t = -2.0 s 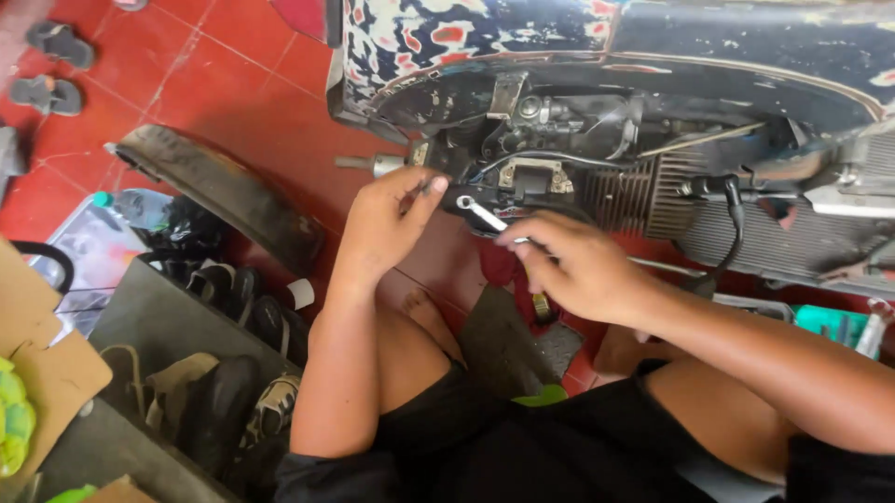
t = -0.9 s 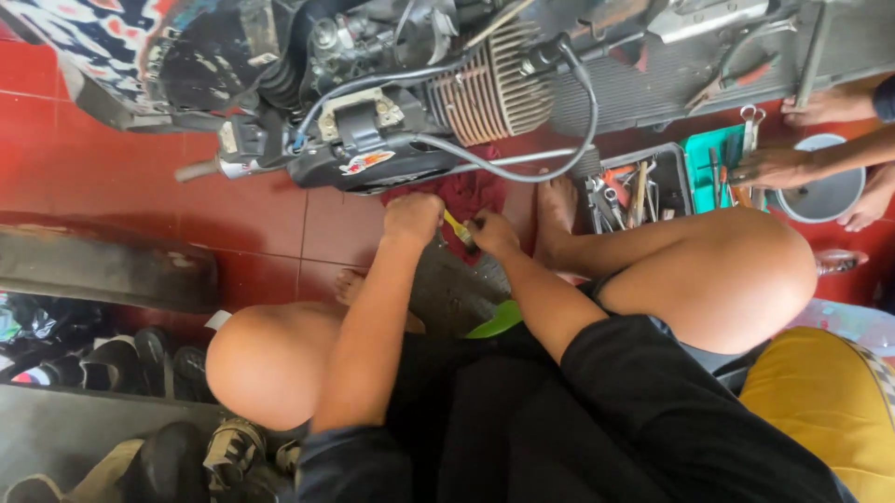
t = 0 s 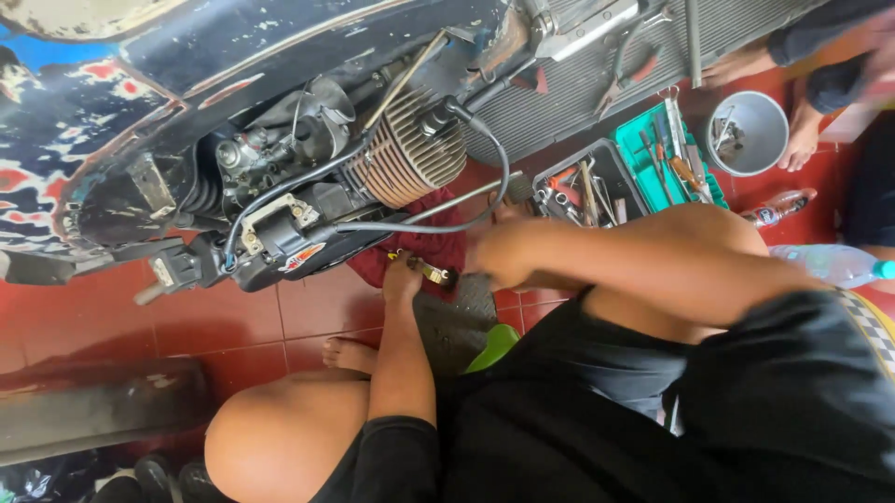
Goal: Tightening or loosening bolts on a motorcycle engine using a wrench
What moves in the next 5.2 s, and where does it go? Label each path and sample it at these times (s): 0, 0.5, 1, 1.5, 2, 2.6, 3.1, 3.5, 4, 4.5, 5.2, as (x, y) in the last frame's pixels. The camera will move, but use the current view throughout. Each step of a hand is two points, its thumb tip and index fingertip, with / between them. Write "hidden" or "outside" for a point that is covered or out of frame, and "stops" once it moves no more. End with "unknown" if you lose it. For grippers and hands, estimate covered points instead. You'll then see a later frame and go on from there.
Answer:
small silver wrench: (429, 270) (387, 285) stops
black-handled screwdriver: (501, 84) (497, 77) (378, 208) (122, 490) (135, 434) (162, 423) (131, 432) (135, 418) (145, 422) (166, 410) (158, 400)
left hand: (420, 260)/(414, 255) (438, 270)/(434, 268) (258, 345)/(266, 334) (200, 322)/(227, 333) (228, 318)/(245, 319) (231, 311)/(246, 319) (211, 325)/(241, 321) (202, 326)/(229, 325) (224, 310)/(246, 307) (220, 312)/(248, 323) (193, 331)/(220, 340)
right hand: (499, 283)/(485, 266) (495, 103)/(485, 100) (498, 108)/(499, 93) (326, 378)/(295, 368) (271, 358)/(250, 368) (262, 334)/(258, 346) (250, 314)/(244, 339) (259, 303)/(248, 330) (247, 307)/(253, 340) (275, 297)/(264, 328) (274, 297)/(261, 331)

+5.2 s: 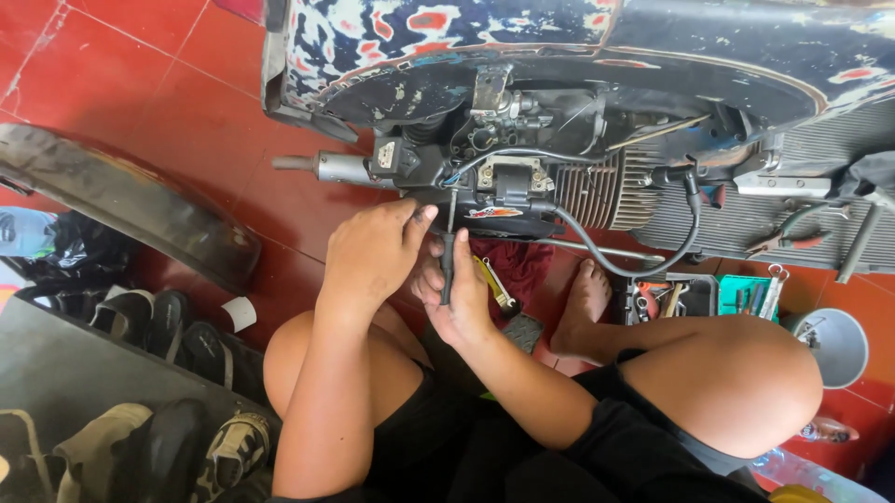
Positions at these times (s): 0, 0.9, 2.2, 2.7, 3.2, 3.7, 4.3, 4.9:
black-handled screwdriver: (449, 249) (449, 241) (446, 237) (443, 242) (405, 216) (420, 239) (420, 226) (423, 214)
left hand: (424, 215)/(416, 236) (425, 216)/(417, 230) (421, 221)/(421, 223) (416, 213)/(414, 214) (415, 255)/(377, 238) (435, 252)/(415, 263) (430, 239)/(424, 259) (449, 229)/(426, 229)
right hand: (473, 231)/(440, 251) (470, 225)/(438, 240) (465, 216)/(442, 231) (458, 212)/(441, 228) (417, 198)/(386, 213) (438, 216)/(416, 231) (419, 244)/(404, 240) (427, 263)/(413, 260)

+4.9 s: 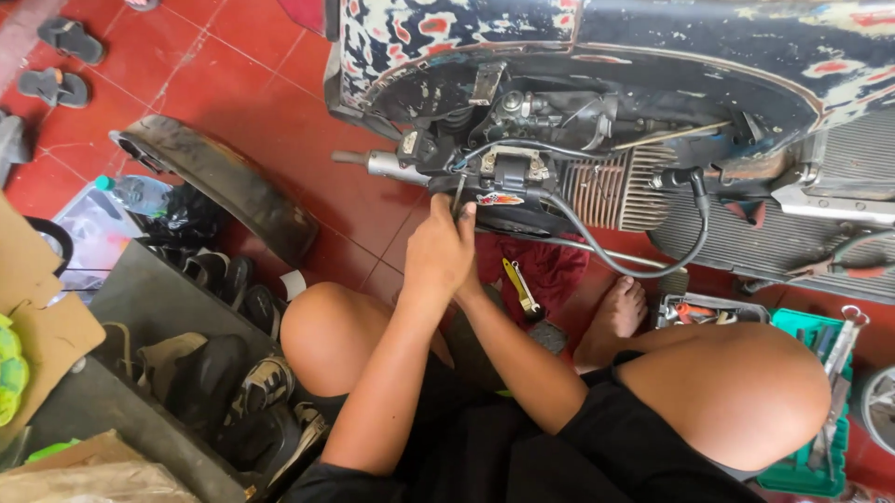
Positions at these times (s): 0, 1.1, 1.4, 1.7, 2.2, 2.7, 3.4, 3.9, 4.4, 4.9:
black-handled screwdriver: (456, 204) (453, 198) (451, 191) (447, 196) (442, 196) (438, 207) (451, 208) (448, 212) (453, 204) (455, 207)
left hand: (469, 210)/(452, 212) (451, 200)/(461, 223) (451, 193)/(449, 201) (449, 215)/(438, 209) (438, 192)/(440, 201) (444, 202)/(425, 196) (459, 227)/(438, 222) (457, 224)/(443, 232) (452, 209)/(453, 224) (452, 213)/(463, 235)
right hand: (458, 253)/(448, 252) (513, 277)/(498, 277) (513, 266)/(498, 264) (505, 252)/(490, 251) (450, 228)/(435, 229) (452, 212)/(432, 214) (456, 192)/(440, 206) (472, 210)/(447, 227) (468, 216)/(452, 236) (461, 219)/(441, 226)

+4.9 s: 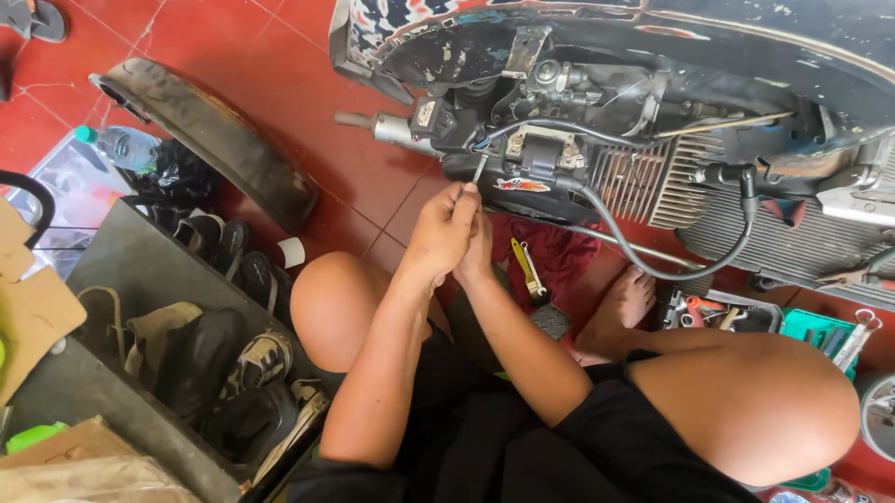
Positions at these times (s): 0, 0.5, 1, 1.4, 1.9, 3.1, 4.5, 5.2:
black-handled screwdriver: (474, 182) (474, 173) (466, 204) (476, 200) (468, 201) (434, 269) (442, 242) (494, 219)
left hand: (472, 190)/(482, 214) (475, 182)/(470, 184) (456, 156)/(458, 175) (442, 161)/(456, 174) (448, 163)/(461, 179) (451, 183)/(461, 172) (437, 214)/(441, 210) (397, 196)/(398, 186)
right hand: (479, 195)/(456, 201) (488, 221)/(467, 216) (489, 196)/(457, 202) (499, 190)/(470, 202) (494, 188)/(462, 205) (421, 267)/(419, 261) (441, 256)/(433, 252) (481, 224)/(490, 208)

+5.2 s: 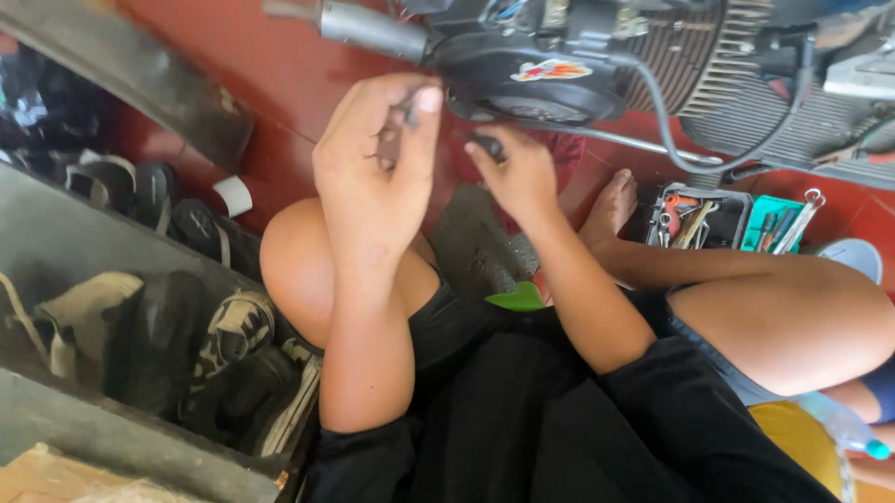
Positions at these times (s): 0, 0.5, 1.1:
left hand: (434, 103)/(431, 88) (397, 87)/(394, 70) (407, 78)/(410, 67)
right hand: (473, 151)/(482, 132) (477, 127)/(493, 131) (469, 115)/(480, 113)

